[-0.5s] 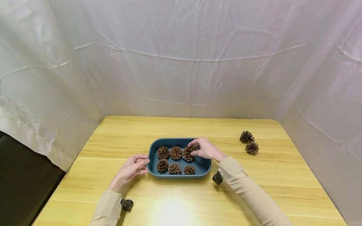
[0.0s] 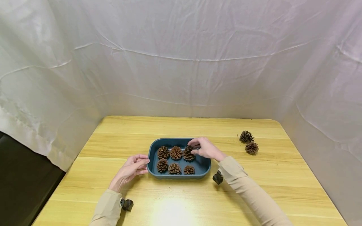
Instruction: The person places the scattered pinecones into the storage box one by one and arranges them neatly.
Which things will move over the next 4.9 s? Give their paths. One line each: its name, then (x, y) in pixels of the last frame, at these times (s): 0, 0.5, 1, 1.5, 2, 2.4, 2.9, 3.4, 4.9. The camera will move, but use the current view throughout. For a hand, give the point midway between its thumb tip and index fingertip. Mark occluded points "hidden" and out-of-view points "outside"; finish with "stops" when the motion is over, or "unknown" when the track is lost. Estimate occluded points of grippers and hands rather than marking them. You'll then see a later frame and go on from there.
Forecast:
right hand: (190, 149) (191, 147) (193, 144) (198, 140) (207, 136) (218, 134) (229, 131) (238, 131) (259, 133)

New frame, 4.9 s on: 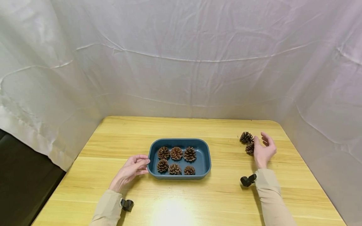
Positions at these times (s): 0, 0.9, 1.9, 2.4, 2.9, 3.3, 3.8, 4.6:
brown pinecone: (250, 149) (250, 149) (250, 149) (250, 149) (250, 149) (251, 145) (250, 141) (246, 135)
right hand: (259, 134) (256, 137) (252, 141) (252, 142) (253, 141) (254, 138) (253, 135) (249, 132)

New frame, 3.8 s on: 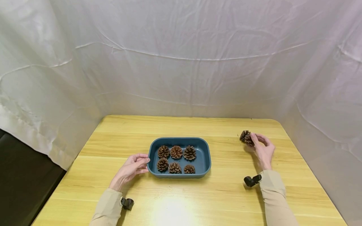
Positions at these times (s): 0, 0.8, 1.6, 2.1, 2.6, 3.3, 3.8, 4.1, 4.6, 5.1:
brown pinecone: (250, 140) (246, 134) (233, 134) (226, 137) (216, 142) (207, 147) (206, 152) (204, 153) (203, 155) (202, 158)
right hand: (253, 134) (249, 130) (236, 131) (228, 134) (218, 138) (208, 145) (205, 148) (202, 148) (202, 152) (201, 154)

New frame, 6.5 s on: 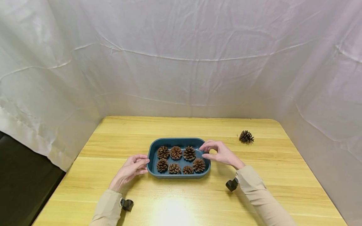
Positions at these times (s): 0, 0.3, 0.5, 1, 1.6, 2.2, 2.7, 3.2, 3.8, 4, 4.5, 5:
right hand: (202, 154) (203, 151) (205, 148) (211, 140) (221, 132) (235, 128) (244, 128) (253, 129) (256, 130) (257, 130) (256, 132) (254, 134)

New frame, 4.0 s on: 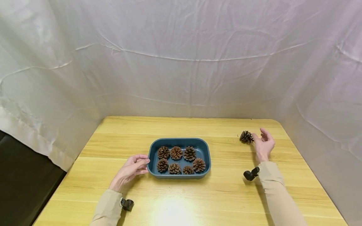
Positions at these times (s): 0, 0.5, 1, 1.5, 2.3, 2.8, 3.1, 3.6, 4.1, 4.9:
brown pinecone: (246, 137) (246, 137) (246, 137) (246, 137) (246, 137) (246, 137) (246, 137) (246, 135) (241, 131) (232, 127)
right hand: (257, 131) (256, 132) (255, 134) (253, 135) (252, 138) (251, 139) (251, 138) (251, 135) (246, 132) (237, 126)

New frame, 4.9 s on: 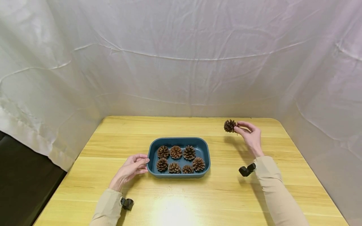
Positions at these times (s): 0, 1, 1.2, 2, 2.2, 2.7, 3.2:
brown pinecone: (230, 126) (215, 132) (213, 133) (206, 137) (204, 139) (201, 143) (201, 145)
right hand: (236, 125) (220, 129) (218, 129) (209, 133) (207, 135) (202, 139) (200, 141)

